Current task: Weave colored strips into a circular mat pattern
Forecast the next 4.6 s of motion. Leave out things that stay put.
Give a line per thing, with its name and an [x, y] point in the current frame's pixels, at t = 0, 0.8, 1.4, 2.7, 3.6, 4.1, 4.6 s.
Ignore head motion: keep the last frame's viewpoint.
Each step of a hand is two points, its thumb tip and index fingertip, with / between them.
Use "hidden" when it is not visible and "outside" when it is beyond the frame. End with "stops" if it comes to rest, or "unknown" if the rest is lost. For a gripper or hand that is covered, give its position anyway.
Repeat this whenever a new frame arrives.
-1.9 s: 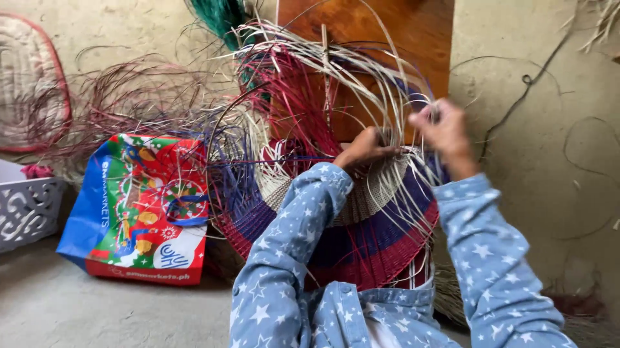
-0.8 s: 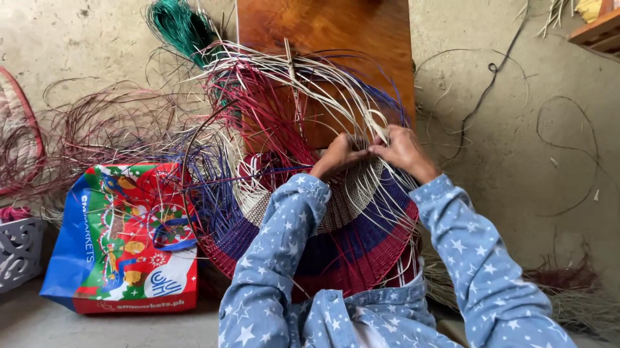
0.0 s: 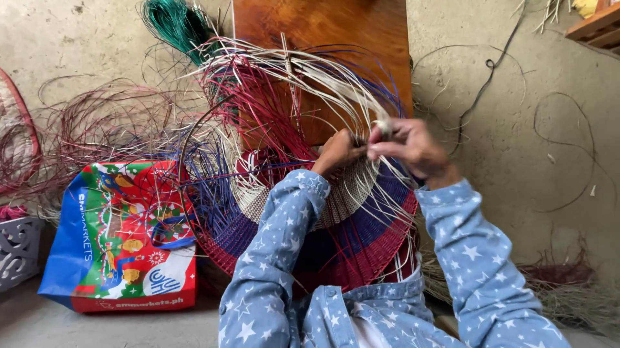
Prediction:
red, purple and cream woven mat with loose strips: [312, 208] [310, 210] [311, 207] [306, 208] [306, 206] [310, 203] [310, 191]
left hand: [366, 149]/[360, 149] [372, 149]/[360, 150] [372, 154]/[359, 149] [373, 150]/[362, 142] [375, 148]/[362, 146] [368, 145]/[357, 138] [369, 135]/[355, 125]
right hand: [369, 151]/[367, 143] [371, 163]/[379, 168] [375, 139]/[370, 136] [375, 114]/[378, 127] [373, 126]/[372, 124] [371, 137]/[378, 134] [363, 151]/[367, 145]

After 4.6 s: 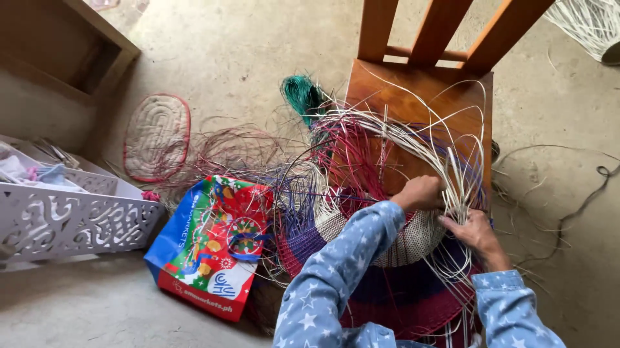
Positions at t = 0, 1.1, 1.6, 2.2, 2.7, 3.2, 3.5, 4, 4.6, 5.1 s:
red, purple and cream woven mat with loose strips: [380, 246] [382, 250] [374, 252] [377, 250] [381, 246] [373, 252] [375, 249] [372, 252] [365, 253] [364, 250]
left hand: [448, 208]/[436, 196] [442, 215]/[439, 210] [441, 221]/[443, 213] [435, 219]/[436, 213] [439, 224]/[442, 219] [441, 220]/[447, 207] [439, 218]/[443, 208] [445, 228]/[444, 220] [435, 225]/[439, 215] [438, 225]/[443, 216]
right hand: [440, 221]/[445, 217] [484, 213]/[481, 201] [446, 228]/[456, 231] [455, 224]/[464, 241] [446, 203]/[449, 209] [443, 215]/[447, 217] [440, 212]/[446, 214] [448, 197]/[451, 213] [438, 237]/[450, 237] [446, 226]/[460, 224]

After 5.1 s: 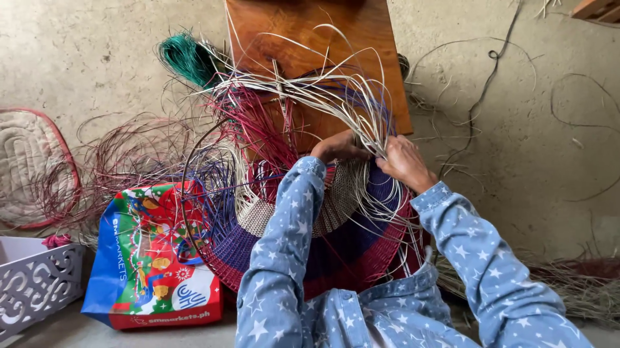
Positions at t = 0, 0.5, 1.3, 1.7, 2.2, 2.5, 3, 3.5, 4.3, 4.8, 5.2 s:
left hand: [369, 162]/[371, 151] [369, 162]/[371, 152] [372, 160]/[365, 153] [365, 157]/[362, 154] [360, 153]/[362, 148] [365, 156]/[365, 152] [369, 158]/[366, 152] [364, 149]/[360, 146] [374, 154]/[362, 151] [366, 155]/[366, 151] [379, 160]/[375, 152]
right hand: [376, 161]/[388, 154] [366, 145]/[384, 145] [385, 141]/[380, 111] [397, 125]/[400, 89] [370, 147]/[373, 140] [364, 146]/[364, 138] [372, 138]/[376, 148] [366, 150]/[373, 140] [374, 157]/[381, 160] [373, 131]/[374, 115] [375, 139]/[378, 133]

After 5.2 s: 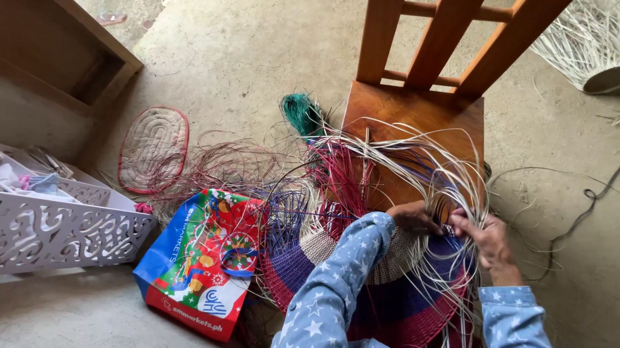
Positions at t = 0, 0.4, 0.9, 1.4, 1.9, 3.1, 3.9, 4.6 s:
left hand: [448, 238]/[445, 230] [448, 231]/[448, 226] [447, 234]/[442, 230] [443, 233]/[442, 227] [444, 237]/[441, 232] [446, 236]/[449, 227] [448, 237]/[450, 230] [451, 234]/[454, 221]
right hand: [451, 216]/[455, 212] [448, 233]/[456, 228] [452, 235]/[464, 247] [441, 245]/[455, 254] [449, 224]/[449, 238] [459, 206]/[466, 213] [455, 231]/[459, 246] [444, 239]/[450, 239]

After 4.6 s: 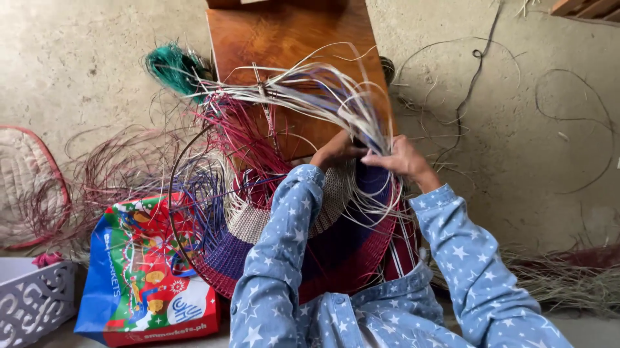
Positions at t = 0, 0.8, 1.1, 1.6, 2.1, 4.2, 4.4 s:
red, purple and cream woven mat with loose strips: [298, 218] [293, 221] [295, 213] [303, 212] [303, 209] [293, 204] [290, 200]
left hand: [373, 153]/[372, 138] [372, 158]/[371, 147] [375, 143]/[369, 130] [395, 122]/[397, 103] [418, 106]/[416, 87] outside [190, 19]/[178, 16]
right hand: [367, 163]/[372, 160] [374, 133]/[383, 124] [370, 151]/[375, 142] [391, 149]/[399, 132] [437, 148]/[444, 128] [444, 266]/[460, 279] [449, 244]/[470, 243]

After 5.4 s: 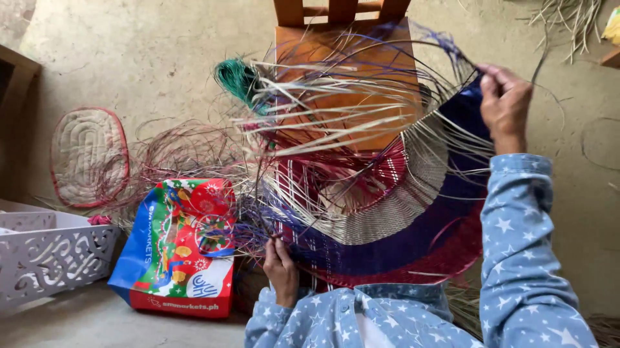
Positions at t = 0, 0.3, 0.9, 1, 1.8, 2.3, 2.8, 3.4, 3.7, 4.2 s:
red, purple and cream woven mat with loose strips: [380, 208] [379, 211] [403, 215] [402, 219] [401, 220] [406, 223] [400, 232] [398, 226] [402, 226] [414, 224]
left hand: [279, 243]/[283, 235] [260, 224]/[247, 223] [384, 148]/[385, 146] [382, 153]/[377, 157] [370, 161]/[376, 158] [381, 166]/[382, 162] [372, 162]/[371, 166] [371, 165]/[373, 167] [377, 169]/[379, 165] [373, 178]/[378, 179]
right hand: [489, 81]/[479, 65] [490, 74]/[481, 59] [498, 68]/[490, 52] [495, 68]/[488, 54] [486, 72]/[484, 58] [488, 69]/[485, 57] [483, 76]/[477, 64] [481, 69]/[474, 56] [484, 75]/[478, 61] [484, 67]/[479, 71]

